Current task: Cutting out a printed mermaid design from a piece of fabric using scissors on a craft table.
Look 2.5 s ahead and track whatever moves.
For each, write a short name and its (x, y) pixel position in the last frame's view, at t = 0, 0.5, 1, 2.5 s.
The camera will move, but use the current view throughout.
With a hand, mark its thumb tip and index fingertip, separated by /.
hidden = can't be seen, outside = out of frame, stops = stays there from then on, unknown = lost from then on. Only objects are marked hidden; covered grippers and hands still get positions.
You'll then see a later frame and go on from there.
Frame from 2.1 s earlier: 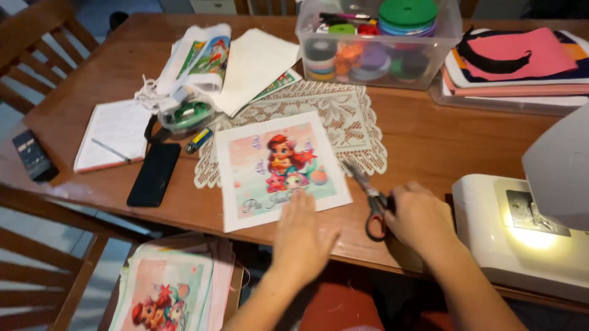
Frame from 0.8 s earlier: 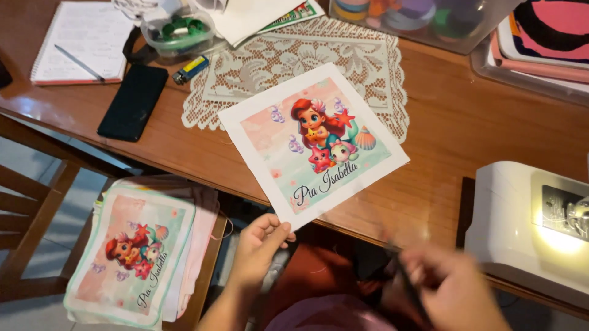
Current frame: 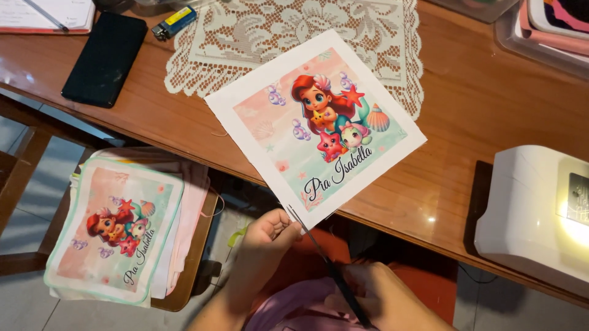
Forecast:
white fabric square with mermaid print: (317, 124) (317, 124) (316, 129) (314, 139)
black-handled scissors: (329, 265) (331, 266) (328, 262) (320, 257)
left hand: (299, 227)/(297, 234) (302, 228)/(301, 235) (310, 237)/(308, 243) (307, 249)/(317, 243)
right hand: (336, 299)/(349, 305) (324, 299)/(342, 305) (324, 301)/(353, 300) (319, 292)/(359, 291)

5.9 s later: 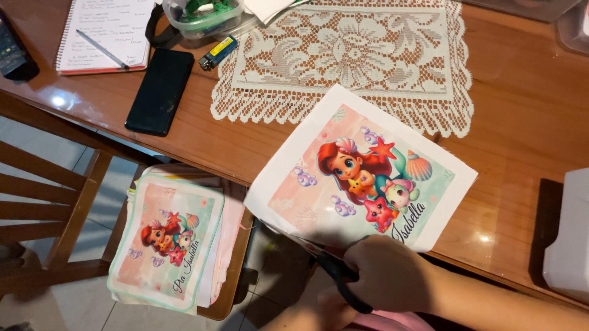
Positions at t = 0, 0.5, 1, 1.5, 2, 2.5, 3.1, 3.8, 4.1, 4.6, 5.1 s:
white fabric square with mermaid print: hidden hidden (361, 185) (360, 187) (358, 189) (360, 191) (361, 187) (361, 187) (384, 150) stops
black-handled scissors: (320, 256) (316, 256) (305, 250) (296, 247) (289, 243) (280, 239) (279, 235) (434, 89) (422, 133) (441, 148) (441, 149)
right hand: (329, 298)/(367, 288) (320, 294)/(358, 288) (313, 288)/(349, 281) (301, 285)/(343, 276) (291, 284)/(334, 277) (280, 282)/(327, 272) (287, 273)/(330, 256) (401, 134)/(437, 144) (411, 168)/(448, 159) (423, 189)/(460, 190) (424, 190)/(460, 189)

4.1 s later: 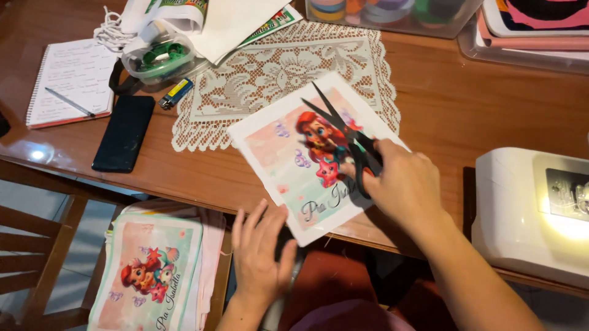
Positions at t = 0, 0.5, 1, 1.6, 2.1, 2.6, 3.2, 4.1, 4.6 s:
white fabric square with mermaid print: (318, 154) (321, 156) (321, 157) (329, 159) (319, 169) (315, 169) (309, 166) stops
black-handled scissors: (350, 136) (366, 147) (366, 148) (368, 151) (350, 173) (393, 276) (361, 294) stops
left hand: (293, 239)/(285, 212) (273, 233)/(296, 241) (276, 237)/(297, 241) (285, 238)/(290, 242) (220, 207)/(210, 198) (335, 260)/(340, 249) (315, 263)/(320, 264) (319, 267)/(319, 272) (321, 267)/(324, 272)
right hand: (344, 167)/(377, 155) (356, 183)/(389, 181) (357, 184)/(389, 180) (359, 187)/(388, 177) (337, 210)/(344, 202) (394, 315)/(389, 303) outside/(395, 325) outside/(395, 322) (366, 330)/(405, 324)

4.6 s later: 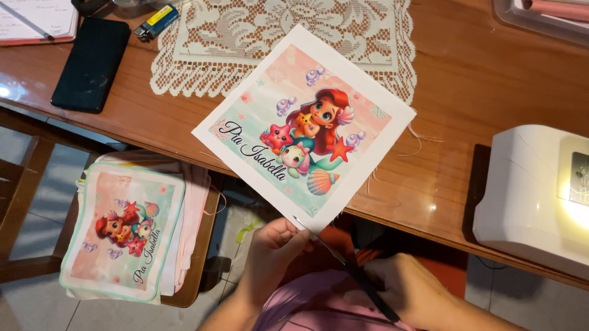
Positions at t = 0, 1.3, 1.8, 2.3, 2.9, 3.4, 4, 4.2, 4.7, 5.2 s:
white fabric square with mermaid print: (305, 128) (306, 136) (305, 143) (307, 144) (310, 146) (310, 147) (311, 151) stops
black-handled scissors: (346, 264) (330, 253) (326, 251) (322, 250) (320, 249) (316, 247) (308, 244) (303, 244) (302, 240) (296, 241)
left hand: (308, 234)/(311, 239) (316, 246)/(317, 250) (318, 251)/(321, 252) (313, 255)/(326, 243) (312, 254)/(319, 250) (315, 255)/(316, 248) (314, 258)/(310, 257) (325, 265)/(312, 265) (283, 235)/(280, 223) (274, 233)/(280, 244)
right hand: (348, 298)/(388, 295) (336, 287)/(376, 282) (330, 291)/(369, 277) (325, 291)/(369, 274) (322, 289)/(366, 271) (321, 281)/(364, 269) (313, 284)/(355, 272) (310, 287)/(350, 271) (311, 277)/(352, 270) (300, 281)/(346, 266)

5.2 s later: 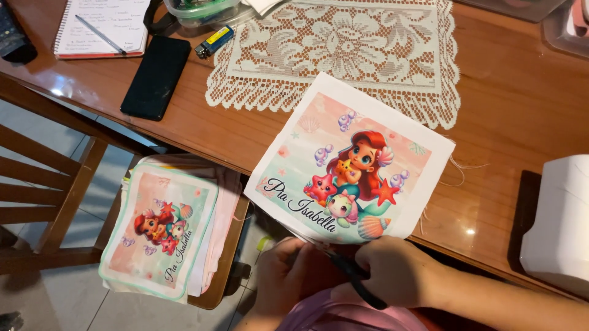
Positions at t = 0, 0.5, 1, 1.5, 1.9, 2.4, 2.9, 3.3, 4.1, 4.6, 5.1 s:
white fabric square with mermaid print: (348, 168) (347, 170) (346, 171) (345, 171) (347, 171) (345, 171) (343, 173) (342, 173) (341, 174) (339, 177) (344, 171)
black-handled scissors: (330, 256) (330, 253) (324, 250) (316, 246) (308, 242) (299, 240) (292, 238) (288, 237) (279, 233) (275, 229) (266, 214)
left hand: (309, 245)/(314, 257) (310, 246)/(319, 254) (311, 246)/(321, 252) (311, 248)/(320, 251) (314, 251)/(305, 269) (311, 253)/(315, 260) (318, 262)/(323, 257) (307, 260)/(320, 253) (307, 261)/(315, 255) (312, 259)/(309, 264) (318, 254)/(330, 253)
right hand: (334, 296)/(381, 285) (336, 292)/(379, 285) (332, 288)/(371, 283) (325, 284)/(363, 278) (312, 283)/(352, 278) (298, 283)/(345, 271) (293, 282)/(338, 268) (291, 276)/(330, 267) (282, 271)/(329, 255) (281, 264)/(320, 259) (275, 255)/(312, 245)

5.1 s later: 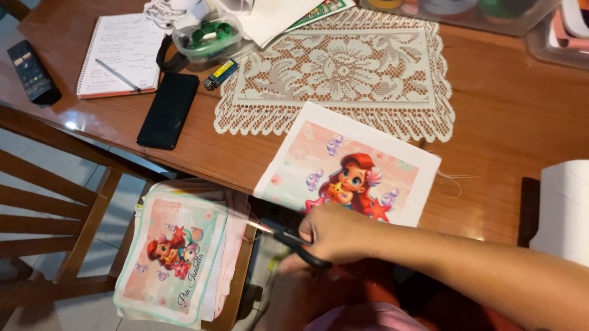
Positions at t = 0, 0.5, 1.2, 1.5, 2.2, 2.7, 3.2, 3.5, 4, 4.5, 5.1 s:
white fabric square with mermaid print: (345, 187) (344, 153) (358, 164) (358, 163) (355, 171) (357, 170) (359, 170) (359, 171) (361, 174) (361, 174) (359, 180)
black-handled scissors: (273, 232) (370, 89) (414, 197) (455, 260) (436, 319) (380, 298) (378, 300) (383, 303) (384, 304) (380, 298) (373, 292)
left hand: (326, 269)/(337, 267) (328, 242)/(329, 227) (306, 220)/(293, 182) (285, 221)/(270, 203) (336, 252)/(349, 249) (347, 262)/(356, 256) (350, 267)/(352, 273) (351, 270)/(351, 275) (353, 273)/(353, 277) (357, 275)/(357, 284) (362, 285)/(364, 288)
right hand: (283, 271)/(319, 260) (344, 128)/(372, 120) (397, 237)/(418, 218) (438, 254)/(440, 289) outside outside outside outside outside outside outside/(412, 328)

